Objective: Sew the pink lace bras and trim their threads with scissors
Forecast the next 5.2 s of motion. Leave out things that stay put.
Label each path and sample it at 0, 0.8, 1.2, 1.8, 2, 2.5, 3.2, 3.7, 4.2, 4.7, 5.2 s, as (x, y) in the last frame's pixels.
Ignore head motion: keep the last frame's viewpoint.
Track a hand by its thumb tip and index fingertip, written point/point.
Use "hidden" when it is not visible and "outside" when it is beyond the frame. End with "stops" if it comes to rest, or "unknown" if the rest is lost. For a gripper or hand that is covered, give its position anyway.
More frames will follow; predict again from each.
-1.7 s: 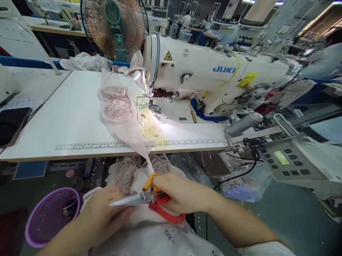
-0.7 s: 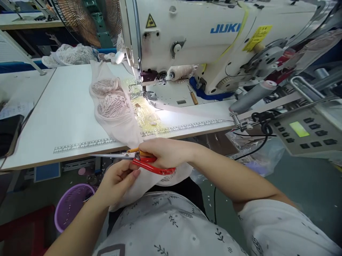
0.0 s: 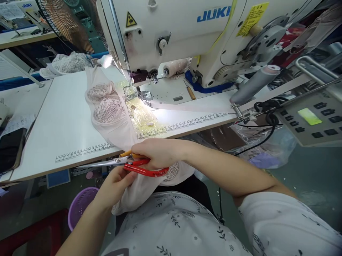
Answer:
red and orange handled scissors: (131, 162) (167, 189) (165, 189) (163, 179) (191, 168) (177, 172) (161, 183) (167, 184) (175, 184) (180, 186) (159, 170)
pink lace bra: (139, 189) (137, 196) (137, 196) (147, 196) (145, 185) (148, 182) (129, 189) (131, 188) (137, 186) (144, 187) (150, 189)
left hand: (137, 171)/(138, 172) (139, 174)/(140, 181) (138, 173)/(139, 180) (143, 185)/(145, 182) (128, 181)/(131, 183) (142, 185)/(142, 189) (106, 206)/(116, 198) (113, 202)/(115, 214) (117, 190)/(117, 184) (126, 181)/(117, 169) (142, 180)/(138, 168)
right hand: (144, 168)/(145, 161) (161, 202)/(173, 195) (154, 195)/(172, 193) (160, 180)/(172, 177) (182, 166)/(194, 171) (171, 174)/(185, 174) (163, 182)/(172, 181) (171, 181)/(178, 182) (172, 183)/(182, 185) (171, 186)/(181, 190) (145, 177)/(152, 171)

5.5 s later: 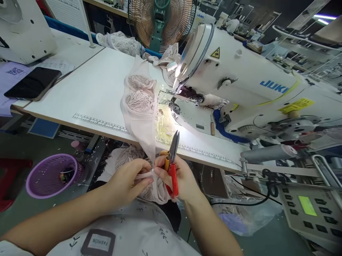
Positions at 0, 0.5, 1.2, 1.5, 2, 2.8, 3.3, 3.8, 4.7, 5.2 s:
red and orange handled scissors: (172, 164) (165, 179) (155, 194) (152, 191) (154, 182) (179, 185) (198, 183) (210, 197) (233, 191) (230, 189)
pink lace bra: (152, 186) (143, 177) (129, 184) (130, 182) (132, 165) (130, 167) (125, 161) (141, 174) stops
left hand: (148, 176)/(149, 173) (143, 163)/(139, 172) (120, 165)/(123, 166) (117, 166)/(123, 166) (115, 161)/(120, 161) (99, 153)/(102, 150) unknown
right hand: (154, 171)/(160, 168) (148, 187)/(156, 174) (144, 199)/(152, 194) (143, 200)/(147, 194) (152, 184)/(159, 186) (173, 183)/(180, 189) (184, 179)/(184, 178) (196, 191)/(200, 192) (210, 185)/(213, 190) (207, 187)/(211, 193)

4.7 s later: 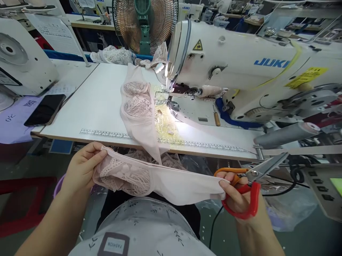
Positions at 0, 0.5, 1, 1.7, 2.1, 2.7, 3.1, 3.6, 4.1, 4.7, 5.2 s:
red and orange handled scissors: (247, 182) (243, 181) (222, 156) (204, 134) stops
pink lace bra: (147, 178) (146, 178) (146, 179) (136, 175) (135, 172) (133, 172) (134, 171) (138, 168) (138, 175) (144, 200) (141, 203)
left hand: (110, 153)/(104, 152) (109, 156)/(103, 155) (125, 161)/(123, 161) (124, 164)/(124, 163) (119, 165)/(121, 160) (116, 167)/(118, 162) (112, 170)/(117, 165) (119, 169)/(123, 166) (123, 171)/(122, 170) (118, 219)/(111, 234) (113, 225)/(104, 239)

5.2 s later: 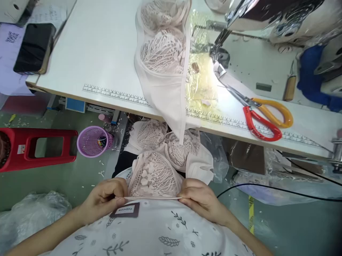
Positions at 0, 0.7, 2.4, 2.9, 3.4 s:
pink lace bra: (154, 178) (160, 160) (138, 161) (150, 164) (163, 111)
left hand: (125, 195)/(117, 206) (138, 168)/(141, 176) unknown
right hand: (183, 200)/(179, 204) (169, 183)/(172, 170) (220, 175)/(211, 174) (227, 171)/(222, 169) (258, 108)/(253, 110)

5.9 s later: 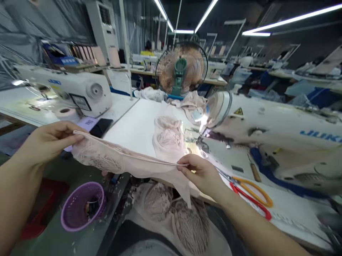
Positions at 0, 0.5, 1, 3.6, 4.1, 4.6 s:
pink lace bra: (123, 158) (133, 136) (136, 135) (121, 140) stops
pink lace bra: (169, 141) (169, 141) (169, 141) (172, 214) (170, 201) (166, 203)
right hand: (180, 166)/(178, 167) (156, 155)/(156, 156) (177, 154)/(183, 157) unknown

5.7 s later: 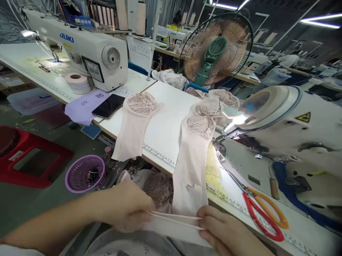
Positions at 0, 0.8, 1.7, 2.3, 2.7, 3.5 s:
red and orange handled scissors: (252, 201) (252, 201) (252, 201) (251, 184) (276, 217) (190, 234)
pink lace bra: (171, 226) (184, 219) (193, 218) (181, 213) (175, 210) (171, 212)
left hand: (150, 218)/(144, 222) (184, 202)/(182, 201) (193, 197)/(183, 194) unknown
right hand: (202, 228)/(202, 242) (203, 204)/(209, 212) (207, 198)/(208, 200) (278, 205)/(268, 197) (275, 221)/(272, 217) (187, 249)/(204, 247)

